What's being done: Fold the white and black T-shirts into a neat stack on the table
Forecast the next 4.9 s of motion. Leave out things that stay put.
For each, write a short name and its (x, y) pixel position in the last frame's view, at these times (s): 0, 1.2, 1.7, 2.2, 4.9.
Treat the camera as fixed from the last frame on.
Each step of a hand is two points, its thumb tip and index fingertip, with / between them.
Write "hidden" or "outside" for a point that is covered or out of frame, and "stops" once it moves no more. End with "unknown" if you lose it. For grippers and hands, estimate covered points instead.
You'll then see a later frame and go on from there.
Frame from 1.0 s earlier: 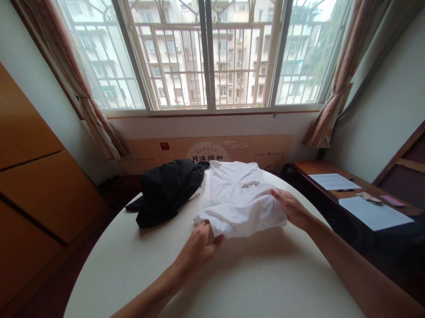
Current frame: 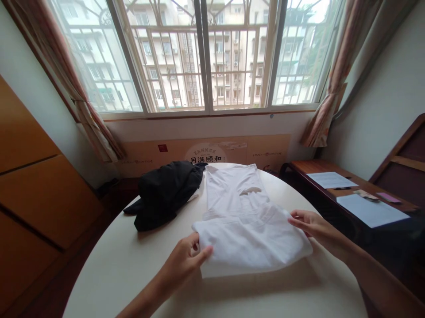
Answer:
white T-shirt: (244, 221) (243, 227) (243, 226) (240, 241) (241, 242)
left hand: (215, 247)/(212, 251) (193, 224)/(182, 236) (193, 233)/(185, 236) outside/(159, 292) unknown
right hand: (290, 222)/(290, 228) (305, 221)/(311, 230) (299, 210)/(293, 200) (345, 280)/(335, 299) (253, 193)/(252, 191)

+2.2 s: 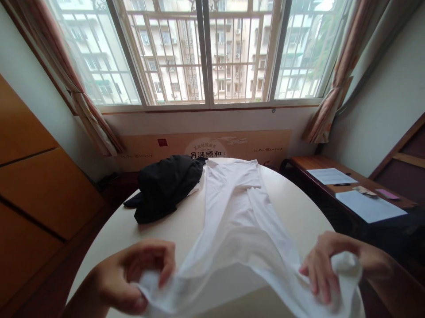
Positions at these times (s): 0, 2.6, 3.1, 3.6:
white T-shirt: (240, 234) (240, 235) (241, 232) (234, 225)
right hand: (346, 272)/(334, 290) (253, 188)/(252, 186) (241, 185)/(243, 178) (223, 276)/(222, 232)

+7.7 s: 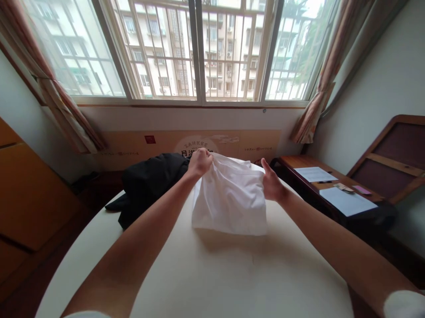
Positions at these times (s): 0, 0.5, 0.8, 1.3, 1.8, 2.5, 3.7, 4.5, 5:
white T-shirt: (231, 196) (227, 195) (226, 192) (233, 213) (239, 232) (235, 221) (232, 220) (232, 224) (236, 226)
left hand: (210, 158)/(210, 159) (207, 189)/(204, 187) (204, 176)/(203, 179) (215, 213)/(215, 208) unknown
right hand: (260, 159)/(238, 173) (247, 177)/(245, 173) (244, 173)/(245, 176) (249, 188)/(249, 188) (247, 188)/(247, 190) (241, 174)/(239, 173) (219, 197)/(221, 187) (231, 200)/(233, 188) (239, 201)/(241, 190)

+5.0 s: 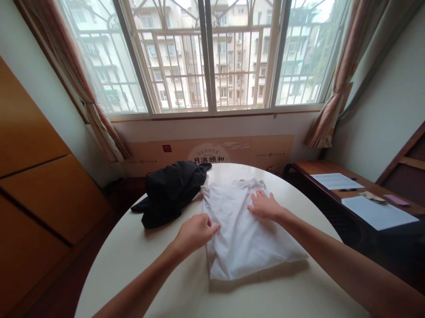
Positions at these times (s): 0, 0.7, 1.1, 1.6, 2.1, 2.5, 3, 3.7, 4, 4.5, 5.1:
white T-shirt: (244, 230) (243, 230) (244, 228) (241, 227) (248, 215) (259, 195) stops
black T-shirt with pink lettering: (173, 191) (173, 191) (173, 191) (173, 191) (173, 191) (173, 191) (173, 191) (163, 190) (190, 197) (210, 200) (214, 202)
left hand: (219, 227)/(211, 235) (214, 198)/(212, 193) (221, 193)/(217, 178) (221, 198)/(216, 190) (210, 192)/(208, 186) (216, 203)/(214, 199) (216, 203)/(214, 200) (187, 177)/(187, 177) (206, 166)/(205, 173) (205, 173)/(203, 177) (213, 190)/(202, 200)
right hand: (248, 206)/(250, 196) (241, 208)/(247, 193) (244, 204)/(250, 193) (243, 207)/(250, 193) (231, 218)/(235, 199) (247, 197)/(249, 185) (246, 197)/(247, 186) (247, 202)/(244, 197) (243, 201)/(244, 190) (253, 183)/(252, 188) (284, 178)/(281, 182)

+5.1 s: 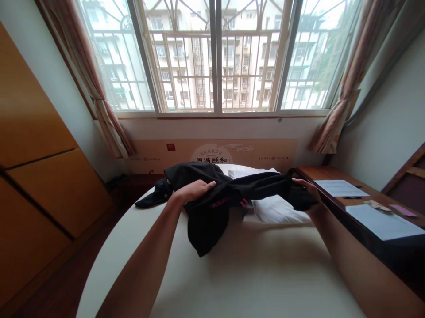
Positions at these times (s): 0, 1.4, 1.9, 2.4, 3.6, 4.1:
black T-shirt with pink lettering: (219, 200) (226, 231) (216, 216) (225, 218) (222, 200) (226, 204)
left hand: (219, 187)/(208, 197) (227, 204)/(219, 206) (182, 189)/(186, 186) (180, 188)/(180, 188) (190, 188)/(191, 176) (224, 245)/(224, 226)
right hand: (290, 180)/(287, 184) (273, 182)/(269, 182) (273, 209)/(274, 210) (290, 187)/(286, 183) (254, 200)/(250, 201) (260, 188)/(261, 188)

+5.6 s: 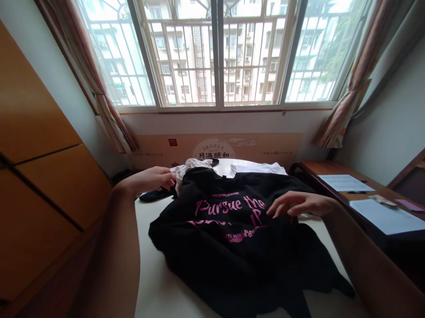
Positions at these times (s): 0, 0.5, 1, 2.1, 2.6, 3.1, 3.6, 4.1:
black T-shirt with pink lettering: (236, 231) (234, 231) (229, 222) (230, 225) (229, 223) (229, 224) (231, 224) hidden
left hand: (180, 181)/(177, 183) (185, 175)/(184, 176) (182, 146)/(179, 147) (165, 180)/(159, 181) (156, 174)/(148, 179) (159, 172)/(153, 173) (202, 309)/(200, 299) unknown
right hand: (287, 212)/(271, 210) (262, 179)/(262, 172) (267, 166)/(266, 163) (235, 189)/(237, 180) unknown

